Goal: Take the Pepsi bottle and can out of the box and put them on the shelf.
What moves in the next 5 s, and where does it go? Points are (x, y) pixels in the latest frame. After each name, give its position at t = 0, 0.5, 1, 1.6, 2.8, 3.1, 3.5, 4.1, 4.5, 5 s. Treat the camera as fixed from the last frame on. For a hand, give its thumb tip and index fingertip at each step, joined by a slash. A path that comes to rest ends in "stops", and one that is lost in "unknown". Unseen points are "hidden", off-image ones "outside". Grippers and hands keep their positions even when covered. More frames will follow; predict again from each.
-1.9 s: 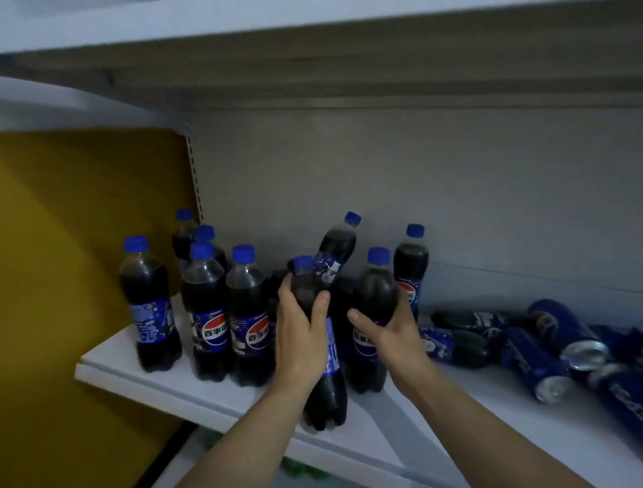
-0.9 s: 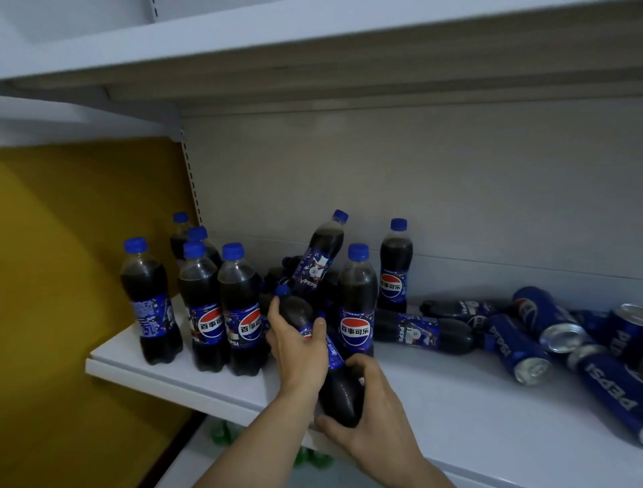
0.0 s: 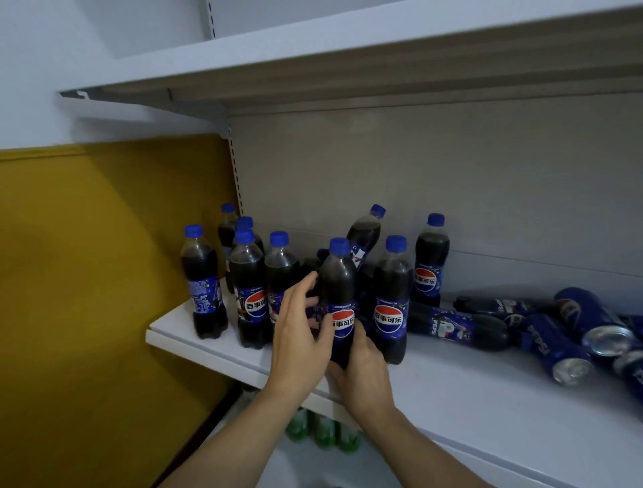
Pepsi bottle with blue cap: hidden hidden outside outside outside outside outside outside (189, 373) (506, 339)
blue Pepsi can: hidden hidden outside outside outside outside outside (84, 486) (287, 359) (584, 384)
left hand: (329, 317)/(314, 272) (125, 400)/(123, 360) outside outside outside outside outside (34, 439)/(26, 450) (225, 306)/(220, 299) (537, 305)/(512, 286)
right hand: (323, 365)/(347, 320) (216, 402)/(224, 350) outside outside outside outside outside outside/(107, 431) (274, 381)/(299, 317) (547, 388)/(590, 346)

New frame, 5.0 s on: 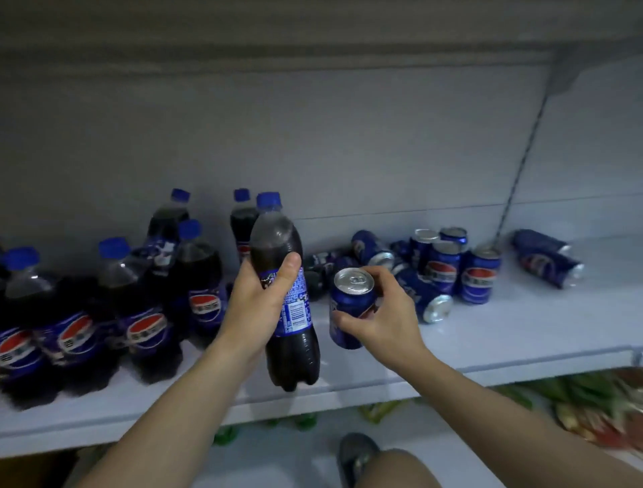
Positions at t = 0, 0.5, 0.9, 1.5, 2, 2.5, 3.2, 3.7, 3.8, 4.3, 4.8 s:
Pepsi bottle with blue cap: (283, 295) (331, 294) (304, 276) (243, 255) (247, 263) stops
blue Pepsi can: (353, 307) (400, 290) (396, 287) (396, 287) (396, 287) (396, 287) hidden hidden hidden hidden hidden
left hand: (299, 259)/(291, 245) (344, 263)/(331, 255) (304, 246)/(288, 240) (202, 272)/(180, 199) (201, 268)/(189, 202) (176, 258)/(158, 197) unknown
right hand: (333, 319)/(355, 276) (385, 290)/(411, 255) (311, 320)/(319, 274) (246, 280)/(254, 251) (240, 281)/(250, 248) (228, 277)/(233, 225) unknown

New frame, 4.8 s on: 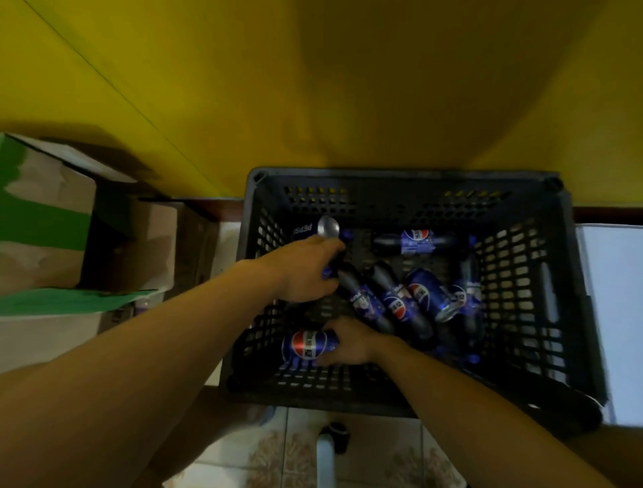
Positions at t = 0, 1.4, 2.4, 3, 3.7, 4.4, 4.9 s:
blue Pepsi can: (310, 345) (316, 246) (288, 232) hidden hidden hidden hidden
Pepsi bottle with blue cap: hidden (330, 336) (443, 247) hidden hidden hidden hidden
left hand: (338, 286)/(345, 250) (336, 269)/(316, 228) (331, 167)/(310, 193) unknown
right hand: (315, 365)/(319, 340) (326, 349)/(332, 322) (402, 253)/(419, 239) unknown

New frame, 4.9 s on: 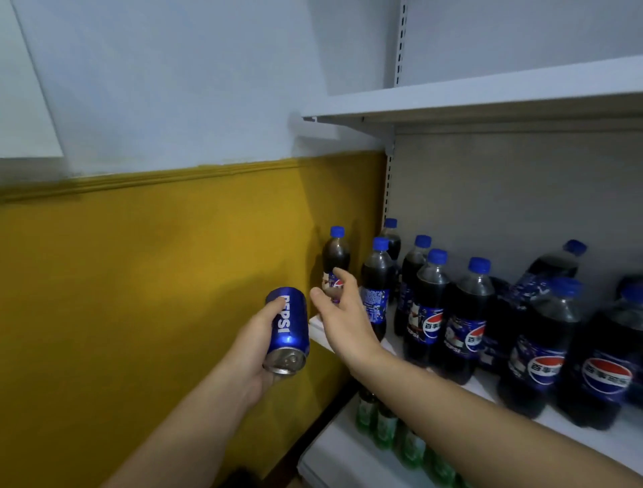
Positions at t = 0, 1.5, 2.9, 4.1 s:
blue Pepsi can: (286, 330) outside hidden hidden
left hand: (292, 297)/(302, 311) outside outside outside
right hand: (318, 286)/(336, 268) outside outside/(309, 458) outside

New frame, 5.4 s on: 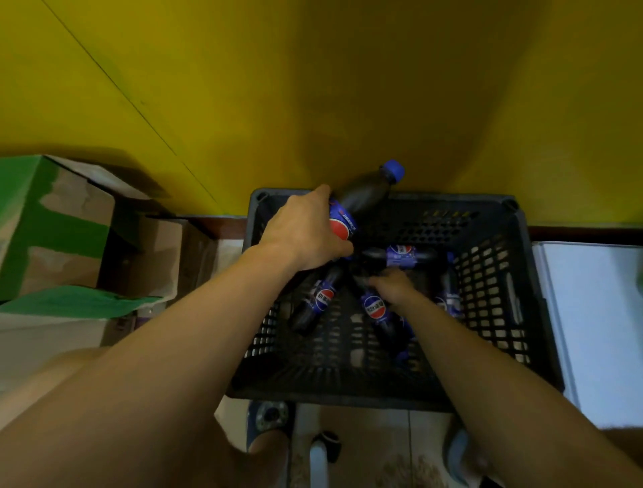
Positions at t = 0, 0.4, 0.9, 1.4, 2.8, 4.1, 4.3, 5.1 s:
Pepsi bottle with blue cap: (337, 221) (322, 225) (365, 211) hidden hidden hidden hidden hidden
Pepsi bottle with blue cap: (378, 310) (367, 297) (397, 277) outside hidden hidden hidden hidden
Pepsi bottle with blue cap: (320, 297) (320, 297) (320, 297) (320, 297) (320, 297) (320, 297) (320, 297) (340, 295)
left hand: (355, 247)/(328, 213) (339, 247)/(321, 209) (382, 243)/(371, 194) unknown
right hand: (356, 282)/(370, 280) (352, 314)/(383, 294) (378, 246)/(384, 258) unknown

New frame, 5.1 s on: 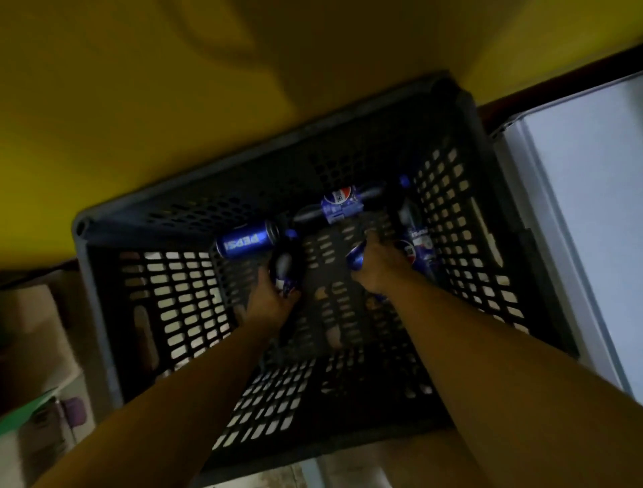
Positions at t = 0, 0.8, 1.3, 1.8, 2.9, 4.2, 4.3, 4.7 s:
Pepsi bottle with blue cap: (283, 282) (227, 234) hidden hidden hidden hidden hidden hidden
left hand: (301, 297)/(273, 267) (284, 259)/(218, 173) unknown
right hand: (353, 276)/(371, 232) (325, 213)/(358, 201) unknown

